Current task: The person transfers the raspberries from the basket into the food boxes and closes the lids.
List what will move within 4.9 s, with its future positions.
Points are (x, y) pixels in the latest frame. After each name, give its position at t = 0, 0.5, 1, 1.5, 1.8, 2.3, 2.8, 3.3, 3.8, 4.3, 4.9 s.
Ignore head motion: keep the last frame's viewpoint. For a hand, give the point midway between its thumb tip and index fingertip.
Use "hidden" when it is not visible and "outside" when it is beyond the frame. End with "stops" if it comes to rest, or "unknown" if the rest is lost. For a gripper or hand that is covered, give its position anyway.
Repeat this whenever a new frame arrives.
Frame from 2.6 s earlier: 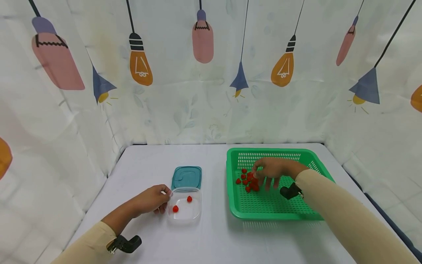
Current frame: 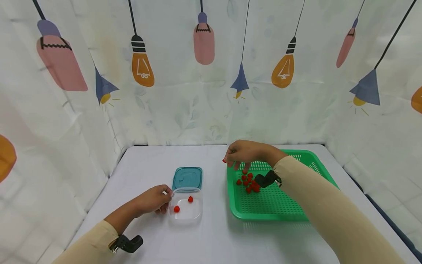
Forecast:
red raspberry: (224, 161) (218, 165) (206, 170) (195, 177) (194, 213) stops
right hand: (221, 163) (213, 166) (201, 171) (191, 179) (187, 181) (199, 175) (219, 169) (230, 171) (240, 179) (241, 186) (242, 188)

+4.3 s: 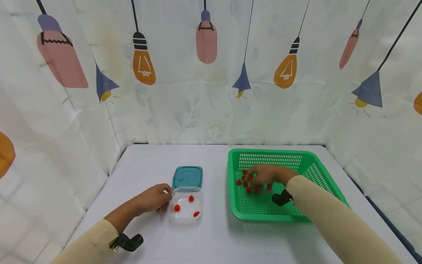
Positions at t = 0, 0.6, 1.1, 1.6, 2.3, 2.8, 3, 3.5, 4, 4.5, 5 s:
red raspberry: hidden hidden hidden hidden (249, 192) (249, 192) (248, 188) (247, 181) (244, 176) (241, 170) (238, 164)
right hand: (242, 186) (243, 188) (243, 190) (244, 193) (245, 194) (245, 193) (244, 191) (243, 184) (240, 178) (237, 172) (234, 166)

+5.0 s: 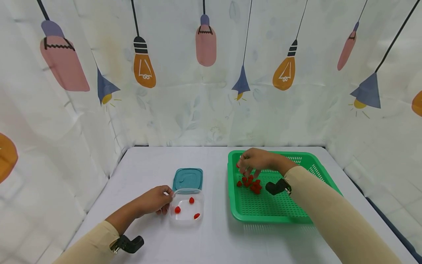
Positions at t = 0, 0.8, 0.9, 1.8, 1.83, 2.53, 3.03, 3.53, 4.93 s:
red raspberry: (238, 166) (232, 160) (231, 159) (221, 159) (221, 159) (212, 161) (206, 166) (200, 174) (181, 201)
right hand: (234, 168) (229, 162) (228, 162) (218, 162) (217, 162) (208, 164) (201, 170) (194, 177) (199, 180)

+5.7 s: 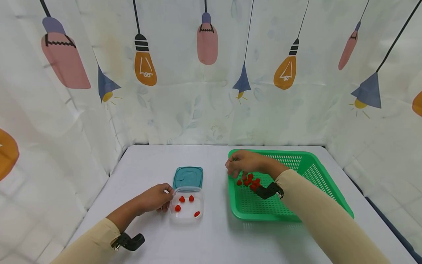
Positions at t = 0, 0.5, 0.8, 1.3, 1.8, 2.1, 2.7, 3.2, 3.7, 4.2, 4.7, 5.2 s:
right hand: (222, 169) (233, 171) (241, 174) (249, 179) (251, 184) (252, 185) (254, 190) (254, 190) (254, 193) (253, 195) stops

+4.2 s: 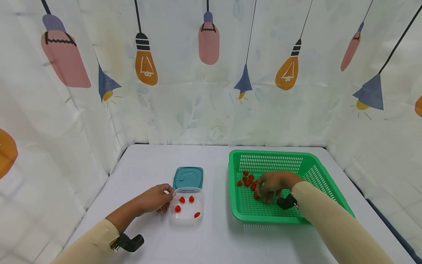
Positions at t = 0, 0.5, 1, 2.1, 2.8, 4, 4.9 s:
red raspberry: (256, 197) (257, 196) (257, 196) (257, 183) (251, 175) (242, 167) (229, 165)
right hand: (254, 196) (252, 197) (252, 198) (251, 187) (246, 177) (238, 170) (226, 168)

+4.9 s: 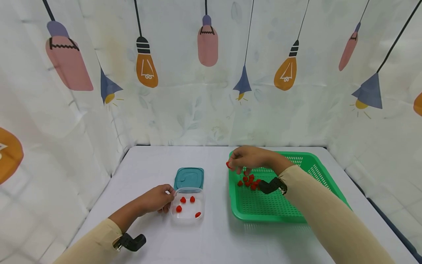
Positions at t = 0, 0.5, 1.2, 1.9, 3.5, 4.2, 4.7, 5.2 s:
red raspberry: (228, 164) (219, 166) (209, 170) (198, 179) (187, 214) stops
right hand: (225, 167) (216, 169) (205, 174) (194, 183) (223, 173) (240, 173) (250, 177) (254, 182)

